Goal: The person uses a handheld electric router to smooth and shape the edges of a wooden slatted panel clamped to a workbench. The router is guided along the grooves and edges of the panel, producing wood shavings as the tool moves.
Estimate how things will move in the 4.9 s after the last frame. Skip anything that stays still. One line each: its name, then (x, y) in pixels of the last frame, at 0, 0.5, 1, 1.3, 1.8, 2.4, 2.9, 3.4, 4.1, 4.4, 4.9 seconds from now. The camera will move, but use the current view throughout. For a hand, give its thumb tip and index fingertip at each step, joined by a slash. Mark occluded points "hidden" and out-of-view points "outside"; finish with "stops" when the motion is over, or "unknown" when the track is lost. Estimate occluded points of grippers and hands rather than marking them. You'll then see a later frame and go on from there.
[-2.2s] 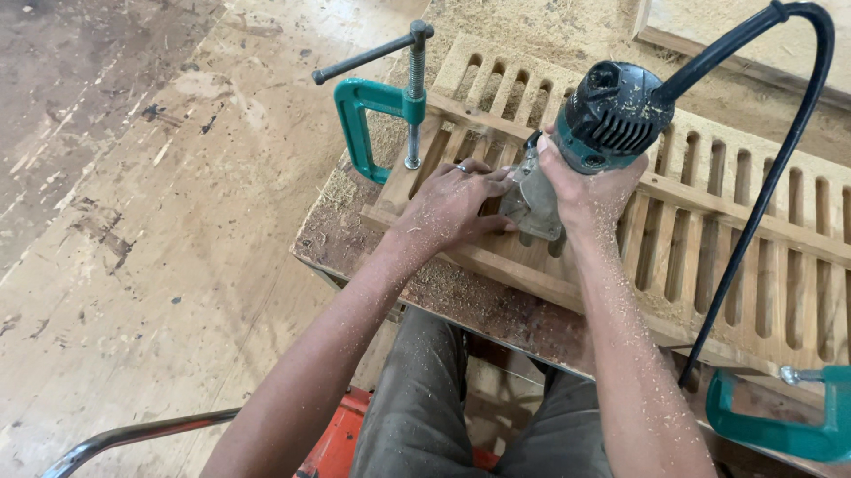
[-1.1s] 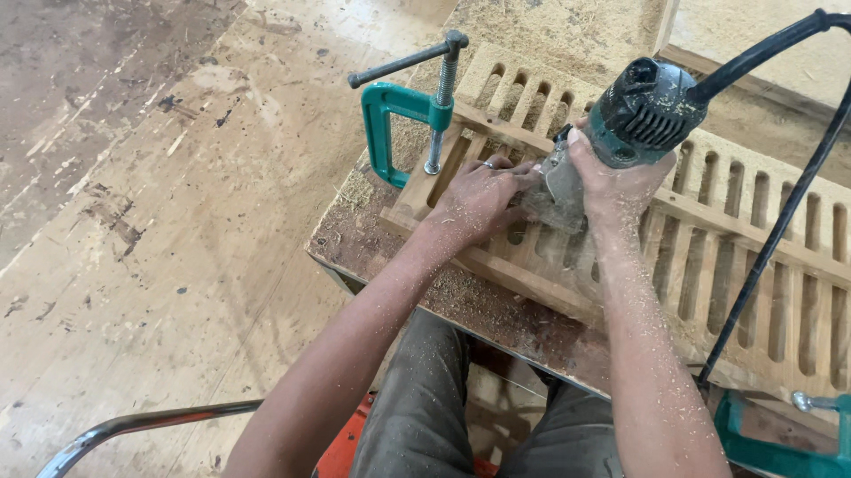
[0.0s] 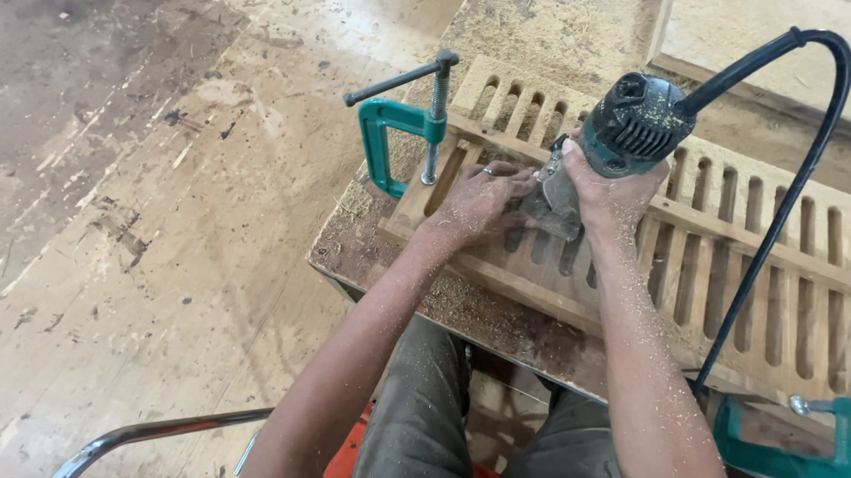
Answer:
teal and black corded trim router: (617, 149) (620, 149) (615, 152) (610, 160) (605, 173) (605, 184) (609, 167) (607, 165) (606, 177) (607, 184) (604, 191)
left hand: (538, 224)/(543, 183) (532, 223)/(546, 183) (543, 200)/(548, 176) (520, 201)/(546, 175) (515, 205)/(541, 180) (518, 204)/(536, 188) (576, 343)/(584, 297) (539, 265)/(512, 249) (534, 329)/(534, 185) (532, 321)/(536, 182) (530, 313)/(538, 198)
right hand: (553, 143)/(591, 132) (570, 154)/(616, 135) (552, 160)/(586, 138) (554, 170)/(588, 146) (551, 180)/(590, 154) (542, 189)/(584, 158) (553, 174)/(613, 135) (552, 171)/(612, 135) (551, 184)/(612, 151) (547, 197)/(606, 159) (547, 211)/(612, 173)

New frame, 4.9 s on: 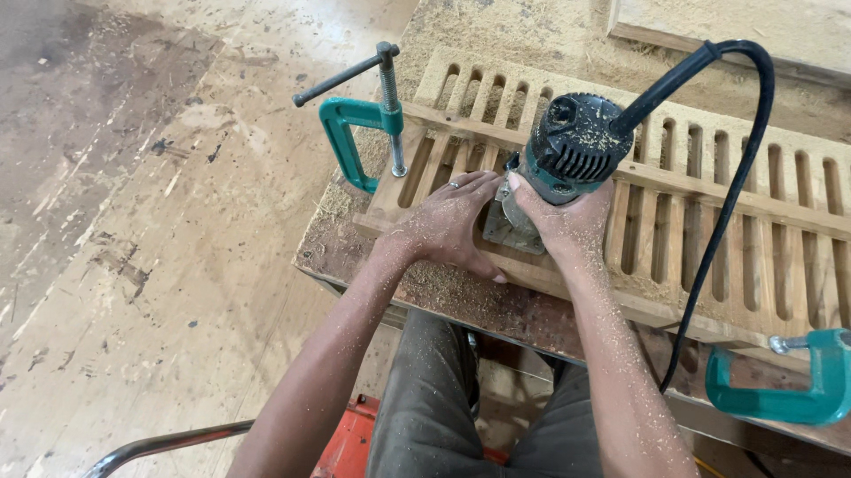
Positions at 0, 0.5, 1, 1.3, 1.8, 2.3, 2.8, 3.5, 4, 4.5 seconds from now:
teal and black corded trim router: (564, 162) (562, 166) (567, 166) (566, 171) (564, 179) (564, 184) (562, 182) (558, 177) (559, 174) (560, 162)
left hand: (503, 287)/(501, 177) (503, 288)/(506, 176) (502, 287)/(502, 176) (505, 287)/(502, 180) (502, 284)/(502, 185) (501, 283)/(500, 192) (500, 281)/(500, 191) (502, 281)/(495, 196) (503, 283)/(493, 194) (504, 285)/(487, 185)
right hand: (512, 188)/(570, 144) (507, 184)/(575, 139) (508, 190)/(575, 142) (505, 196)/(568, 148) (499, 203)/(565, 155) (505, 204)/(558, 159) (498, 210)/(553, 159) (481, 228)/(518, 181) (485, 224)/(517, 176) (479, 210)/(524, 161)

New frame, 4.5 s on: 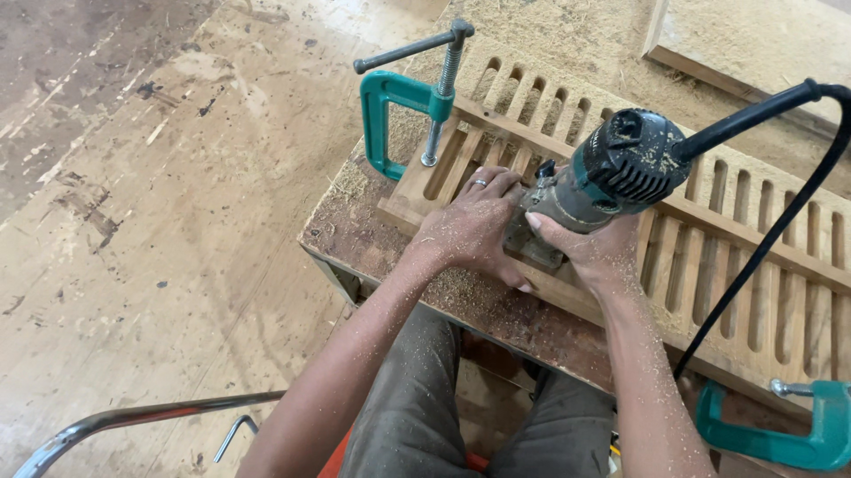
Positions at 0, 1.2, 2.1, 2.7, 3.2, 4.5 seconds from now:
teal and black corded trim router: (606, 179) (618, 144) (621, 133) (621, 131) (628, 135) (606, 159)
left hand: (529, 296)/(521, 190) (524, 296)/(523, 189) (527, 298)/(523, 187) (532, 300)/(526, 181) (532, 303)/(533, 186) (523, 309)/(538, 270)
right hand: (514, 216)/(565, 172) (533, 178)/(582, 138) (544, 168)/(580, 133) (549, 164)/(593, 127) (556, 164)/(616, 125) (555, 157)/(606, 135)

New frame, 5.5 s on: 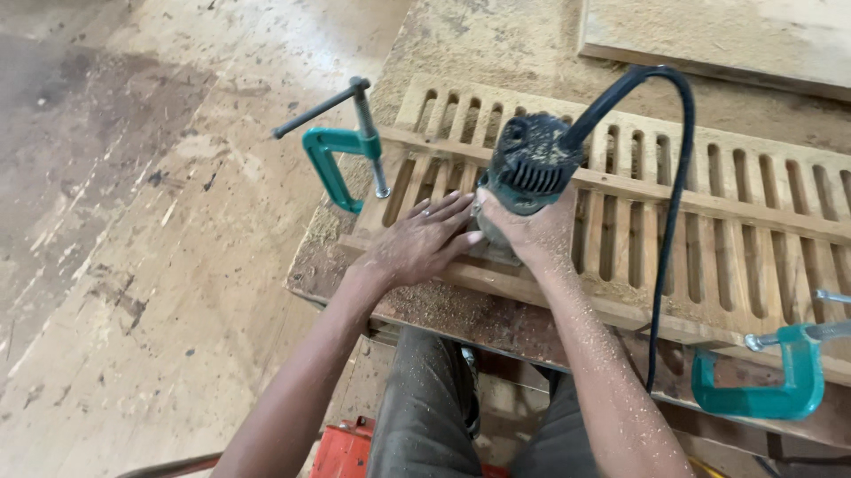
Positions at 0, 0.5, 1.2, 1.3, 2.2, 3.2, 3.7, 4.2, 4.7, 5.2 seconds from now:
teal and black corded trim router: (525, 178) (536, 189) (524, 196) (525, 195) (530, 171) (531, 126) (535, 118) (552, 119) (566, 127) (566, 148)
left hand: (482, 239)/(475, 207) (483, 306)/(476, 220) (480, 272)/(467, 227) (476, 258)/(467, 226) (474, 250)/(479, 203) (488, 228)/(481, 193) (491, 209)/(480, 191) (510, 214)/(498, 197) (518, 225)/(509, 200) (515, 244)/(512, 201)
right hand: (470, 196)/(529, 156) (468, 218)/(517, 176) (465, 215)/(486, 191) (459, 216)/(484, 191) (472, 176)/(548, 136) (480, 138)/(503, 132) (478, 114)/(523, 111) (490, 134)/(526, 123) (520, 122)/(549, 113) (524, 142)/(551, 133)

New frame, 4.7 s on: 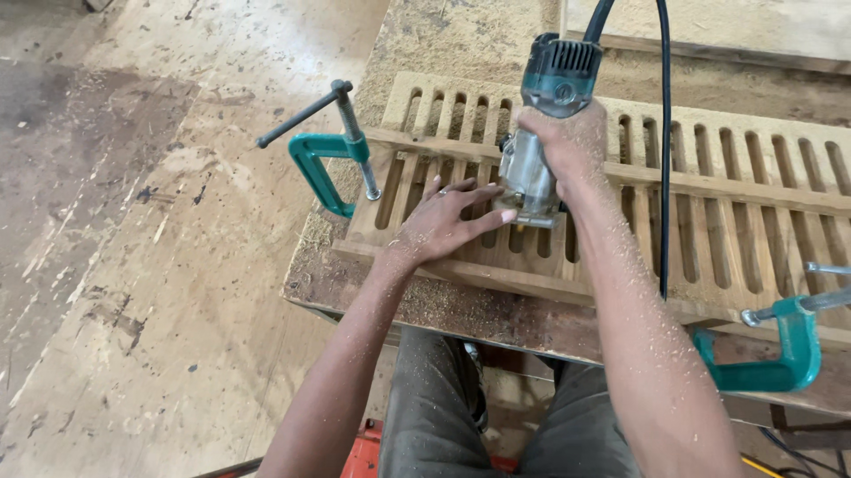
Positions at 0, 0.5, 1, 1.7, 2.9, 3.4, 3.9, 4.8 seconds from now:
teal and black corded trim router: (552, 116) (553, 136) (553, 153) (556, 152) (559, 132) (563, 130) (561, 127) (566, 133)
left hand: (511, 217)/(501, 192) (509, 236)/(503, 193) (505, 247)/(497, 196) (503, 242)/(497, 194) (501, 223)/(498, 187) (502, 220)/(500, 186) (501, 217)/(501, 177) (508, 219)/(506, 179)
right hand: (506, 114)/(534, 102) (511, 133)/(537, 122) (504, 163)/(519, 151) (504, 167)/(541, 140) (509, 144)/(538, 122) (511, 140)/(546, 116) (510, 137)/(545, 110) (512, 143)/(539, 120)

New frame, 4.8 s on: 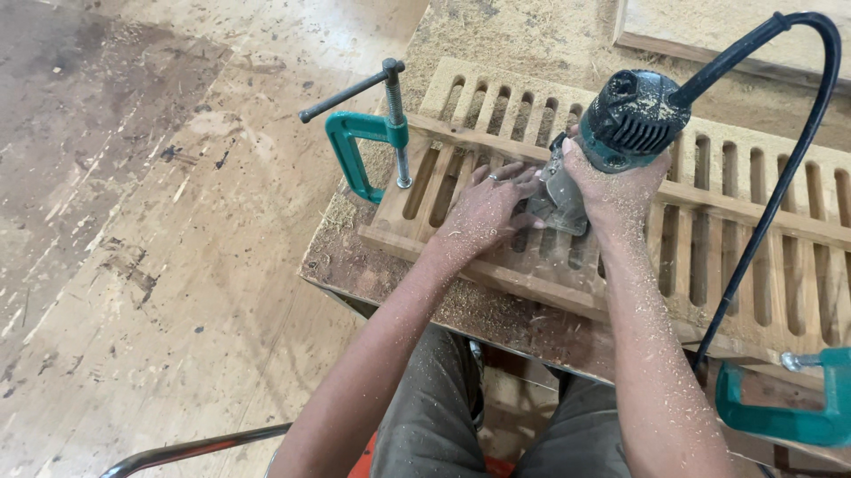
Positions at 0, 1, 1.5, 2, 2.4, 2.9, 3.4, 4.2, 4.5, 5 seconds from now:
teal and black corded trim router: (616, 141) (613, 152) (607, 169) (608, 180) (604, 160) (601, 163) (603, 165) (603, 178) (604, 191) (608, 177)
left hand: (539, 223)/(542, 182) (531, 200)/(544, 172) (519, 201)/(542, 178) (523, 204)/(536, 195) (555, 291)/(602, 269) (468, 289)/(447, 253) (559, 318)/(563, 290) (547, 305)/(542, 184) (545, 304)/(541, 193) (550, 316)/(549, 270)
right hand: (557, 144)/(591, 123) (552, 167)/(576, 143) (547, 182)/(608, 143) (542, 195)/(573, 165) (547, 178)/(621, 144) (547, 174)/(592, 148) (543, 174)/(606, 145) (542, 202)/(611, 164) (542, 205)/(599, 167) (548, 195)/(614, 154)

